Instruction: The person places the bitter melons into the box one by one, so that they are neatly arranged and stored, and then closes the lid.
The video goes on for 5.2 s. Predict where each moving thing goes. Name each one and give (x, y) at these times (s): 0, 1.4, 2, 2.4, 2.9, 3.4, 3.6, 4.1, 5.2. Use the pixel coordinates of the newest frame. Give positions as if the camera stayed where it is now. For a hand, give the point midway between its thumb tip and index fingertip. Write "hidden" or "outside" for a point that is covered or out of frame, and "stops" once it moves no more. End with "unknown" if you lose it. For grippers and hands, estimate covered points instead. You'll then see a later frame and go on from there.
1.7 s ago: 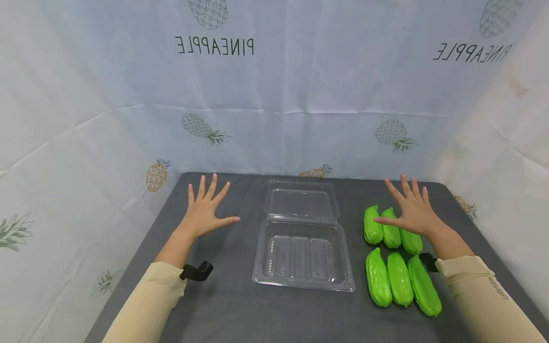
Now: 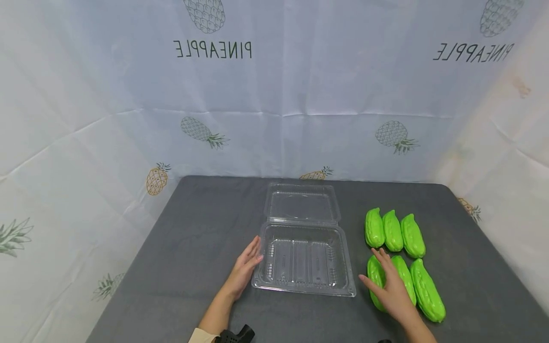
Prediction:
green bitter melon: (376, 282) (370, 280) (375, 272) (370, 257) (351, 245) (321, 234) (310, 234) (291, 240) (273, 248)
right hand: (368, 264) (365, 274) (374, 257) (374, 241) (354, 232) (325, 222) (313, 221) (291, 228) (271, 237)

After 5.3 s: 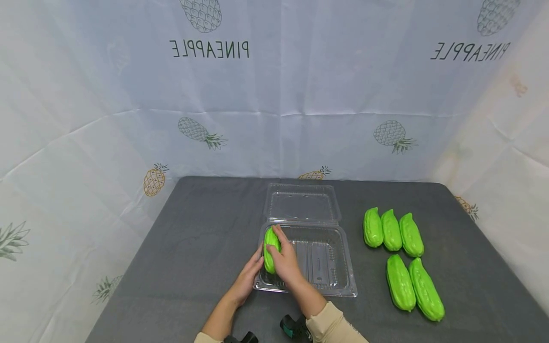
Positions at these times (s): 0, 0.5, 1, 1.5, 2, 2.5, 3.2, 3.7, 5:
right hand: (269, 238) (268, 243) (267, 248) (266, 250) (277, 238) (304, 236) (348, 249) (378, 253) (390, 267)

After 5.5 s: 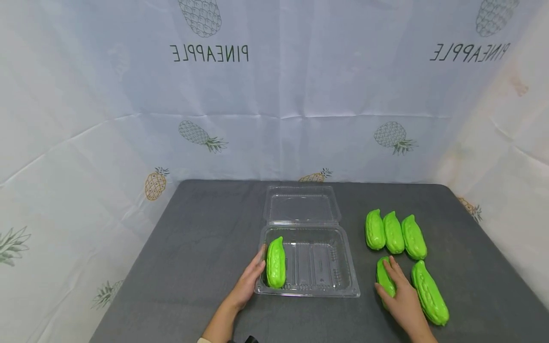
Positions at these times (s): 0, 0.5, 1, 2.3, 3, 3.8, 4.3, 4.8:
green bitter melon: (388, 280) (388, 281) (389, 278) (342, 245) (315, 244) (298, 250) (294, 255) (292, 260)
right hand: (383, 275) (381, 274) (388, 266) (342, 232) (314, 232) (295, 238) (291, 245) (290, 249)

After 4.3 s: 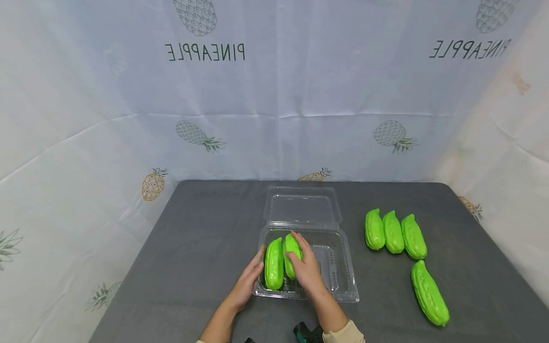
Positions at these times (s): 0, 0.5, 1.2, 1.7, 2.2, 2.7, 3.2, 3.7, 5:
right hand: (289, 245) (288, 250) (290, 255) (289, 255) (293, 253) (314, 247) (336, 250) (368, 251) (427, 264)

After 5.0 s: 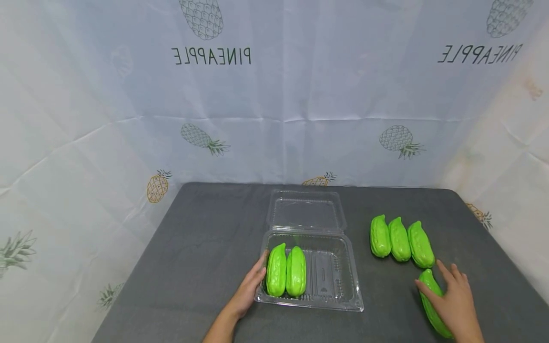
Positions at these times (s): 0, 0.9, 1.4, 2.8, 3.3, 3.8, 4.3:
green bitter melon: (435, 304) (432, 303) (432, 299) (418, 283) (398, 273) (379, 263) (361, 254)
right hand: (435, 272) (428, 283) (428, 285) (418, 268) (397, 257) (382, 247) (363, 240)

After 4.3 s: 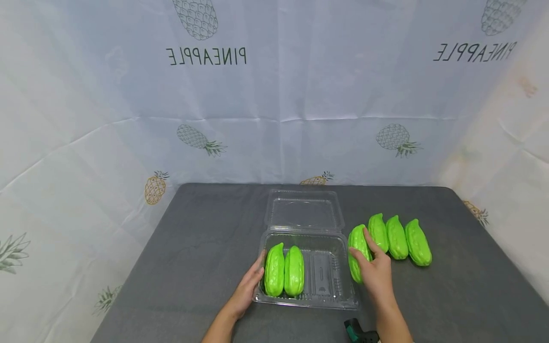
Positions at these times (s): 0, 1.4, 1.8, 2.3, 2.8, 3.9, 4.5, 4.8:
green bitter melon: (359, 253) (315, 258) (312, 263) (310, 267) (310, 272) (315, 273) stops
right hand: (360, 239) (313, 242) (310, 247) (310, 252) (308, 259) (311, 260) (337, 252) (352, 239)

